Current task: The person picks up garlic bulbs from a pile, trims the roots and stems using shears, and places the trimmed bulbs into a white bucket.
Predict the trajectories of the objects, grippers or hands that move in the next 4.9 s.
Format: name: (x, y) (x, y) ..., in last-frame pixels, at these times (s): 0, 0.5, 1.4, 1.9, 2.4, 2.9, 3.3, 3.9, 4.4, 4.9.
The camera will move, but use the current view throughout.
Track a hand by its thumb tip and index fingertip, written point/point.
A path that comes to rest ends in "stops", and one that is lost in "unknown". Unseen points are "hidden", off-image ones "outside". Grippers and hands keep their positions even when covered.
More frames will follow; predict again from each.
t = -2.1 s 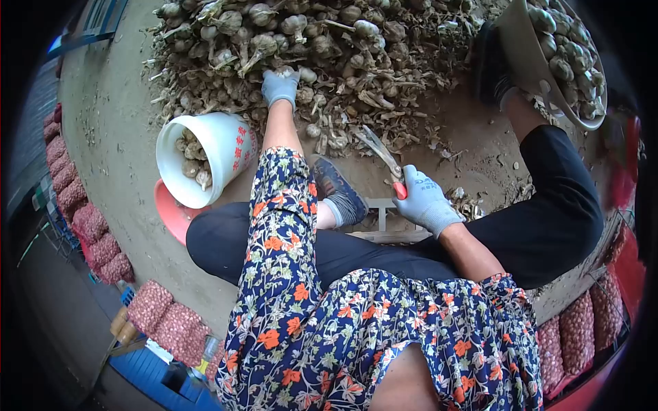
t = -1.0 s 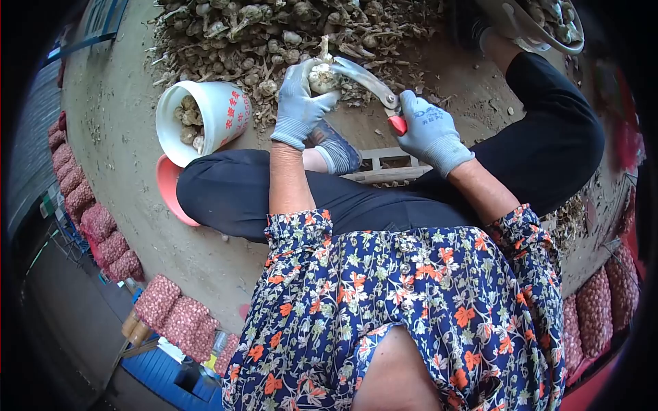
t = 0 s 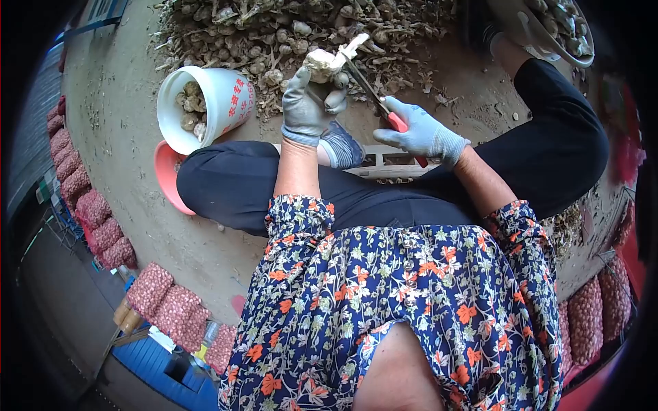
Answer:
red-handled shears: (382, 109) (398, 96) (388, 99) (397, 87) (388, 117) (412, 94) (431, 77) (431, 79) (400, 92) (405, 94)
garlic bulb: (322, 66) (178, 100) hidden hidden hidden hidden hidden hidden hidden hidden
garlic bulb: hidden hidden (317, 31) (333, 40) (339, 33) hidden hidden hidden hidden hidden
garlic bulb: hidden hidden hidden hidden hidden hidden hidden (358, 61) (354, 42) (362, 46)
left hand: (296, 68)/(326, 60) (189, 101)/(171, 107) (329, 36)/(319, 22) (343, 54)/(327, 29) (332, 20)/(343, 20) unknown
right hand: (376, 136)/(382, 102) (385, 116)/(396, 122) (391, 109)/(399, 105) (400, 107)/(409, 93) (380, 133)/(390, 132) unknown

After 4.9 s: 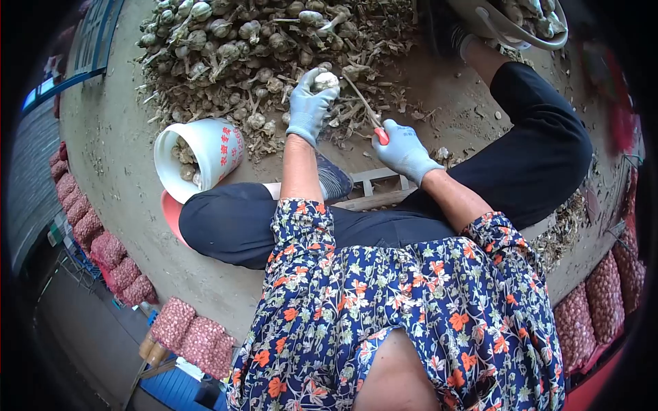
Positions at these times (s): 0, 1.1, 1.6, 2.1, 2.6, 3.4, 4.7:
red-handled shears: (375, 123) (371, 125) (372, 135) (370, 145) (369, 148) (388, 129) (370, 130)
garlic bulb: (326, 83) (317, 102) (318, 116) (318, 125) (316, 135) hidden hidden
garlic bulb: (323, 68) (323, 68) (323, 68) (323, 68) (323, 68) (323, 68) (320, 109)
left hand: (336, 92)/(329, 74) (324, 119)/(293, 67) (335, 131)/(305, 68) (335, 136)/(311, 73) (329, 146)/(306, 83) (330, 96)/(326, 78) (323, 126)/(309, 70)
right hand: (375, 136)/(387, 130) (380, 144)/(388, 128) (384, 158)/(387, 136) (381, 168)/(386, 148) (378, 164)/(381, 149) (380, 151)/(394, 150) (381, 148)/(387, 130)

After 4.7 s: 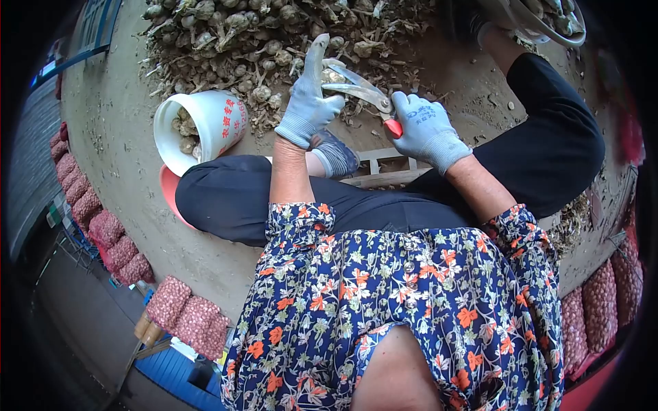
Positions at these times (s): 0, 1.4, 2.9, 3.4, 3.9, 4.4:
red-handled shears: (383, 105) (402, 97) (395, 95) (387, 105) (382, 105) (392, 103)
garlic bulb: (363, 48) (364, 46) (340, 71) (349, 69) (344, 80) (153, 140)
left hand: (334, 97)/(323, 37) (370, 58)/(356, 40) (354, 90)/(343, 60) (363, 81)/(345, 57) (359, 93)/(351, 72) (167, 131)/(155, 142)
right hand: (394, 125)/(402, 106) (398, 116)/(413, 115) (399, 115)/(411, 97) (393, 129)/(403, 108) (388, 124)/(397, 108) (392, 121)/(405, 117)

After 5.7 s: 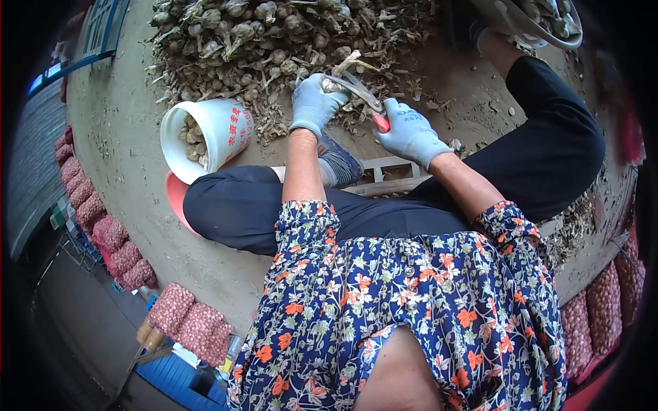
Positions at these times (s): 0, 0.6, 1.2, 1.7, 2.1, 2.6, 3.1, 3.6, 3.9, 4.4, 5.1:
red-handled shears: (375, 106) (383, 105) (392, 114) (388, 107) (385, 117) (380, 126) (370, 122) (376, 119) (380, 103) (379, 94) (378, 120)
garlic bulb: (332, 85) (333, 80) (327, 71) (331, 85) (337, 92) (326, 106) (325, 121) hidden hidden hidden hidden
garlic bulb: hidden hidden hidden hidden hidden hidden hidden hidden (254, 38) (325, 71) (332, 75)
left hand: (347, 93)/(332, 83) (348, 89)/(335, 74) (335, 82)/(327, 61) (340, 100)/(340, 74) (351, 110)/(352, 88) (331, 122)/(344, 103) (330, 134)/(331, 113) (239, 47)/(217, 43) (268, 37)/(256, 32) (340, 93)/(327, 52) (354, 88)/(320, 60)
right hand: (380, 122)/(391, 114) (388, 124)/(402, 110) (396, 136)/(407, 121) (394, 126)/(403, 106) (396, 141)/(402, 119) (392, 146)/(398, 128) (379, 142)/(388, 132) (380, 136)/(390, 129) (379, 120)/(390, 113) (388, 116)/(396, 94) (384, 144)/(395, 129)

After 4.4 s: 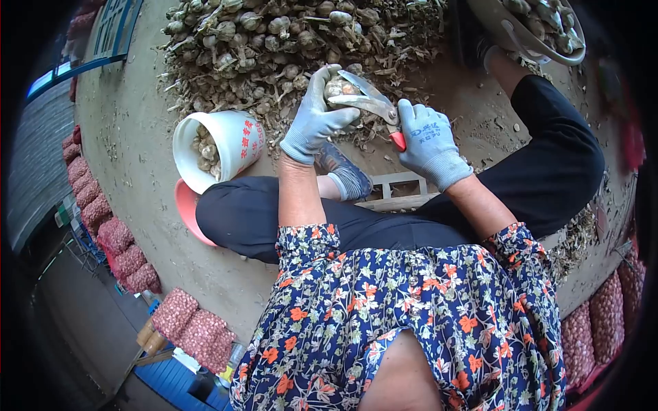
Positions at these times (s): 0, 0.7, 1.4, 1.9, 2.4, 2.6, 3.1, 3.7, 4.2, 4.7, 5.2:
red-handled shears: (391, 114) (389, 139) (391, 129) (386, 144) (394, 134) (390, 131) (396, 124) (388, 116) (391, 130) (390, 126) (387, 143)
garlic bulb: (340, 90) (347, 95) (359, 112) (331, 114) (214, 143) hidden hidden hidden hidden hidden hidden
white garlic bulb: (340, 17) (340, 17) (340, 17) (340, 17) (340, 17) (340, 17) (338, 31) (348, 88) (353, 105) (351, 102) (326, 106)
left hand: (355, 113)/(342, 72) (367, 107)/(335, 79) (374, 129)/(356, 94) (304, 103)/(329, 97) (203, 133)/(206, 132) (237, 105)/(215, 107) (351, 31)/(340, 27) (365, 108)/(346, 76) (370, 117)/(355, 90) (370, 113)/(348, 87) (302, 94)/(323, 91)
right hand: (398, 135)/(406, 114) (395, 162)/(405, 147) (400, 151)/(410, 141) (379, 171)/(386, 164) (385, 157)/(396, 161) (378, 151)/(387, 154) (386, 140)/(400, 139) (394, 137)/(405, 118) (400, 159)/(409, 142) (397, 148)/(408, 136) (379, 168)/(384, 172)

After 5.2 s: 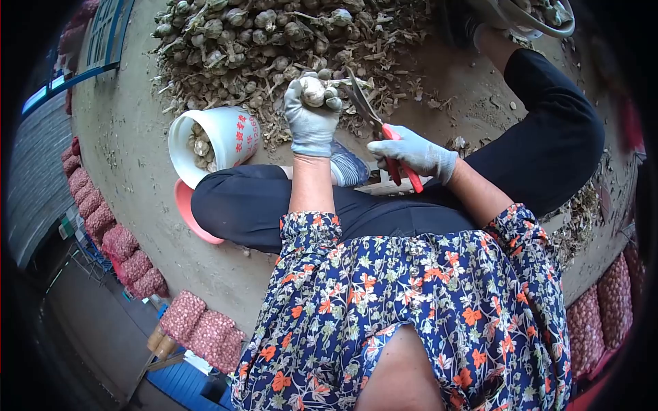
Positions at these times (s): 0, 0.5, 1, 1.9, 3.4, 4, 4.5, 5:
red-handled shears: (377, 123) (377, 114) (389, 110) (386, 93) (385, 109) (380, 93) (384, 109) (395, 116)
garlic bulb: hidden hidden hidden hidden hidden (310, 52) (337, 78) (333, 89)
left hand: (289, 81)/(309, 77) (300, 87)/(300, 87) (269, 34)/(265, 30) (348, 84)/(337, 50) (256, 56)/(246, 44) (323, 60)/(305, 40) (351, 94)/(328, 63) (352, 99)/(335, 76)
right hand: (371, 149)/(377, 153) (366, 137)/(377, 143) (374, 128)/(383, 135) (393, 114)/(404, 96) (374, 127)/(384, 134) (385, 115)/(391, 96) (391, 130)/(400, 111) (396, 134)/(408, 126)

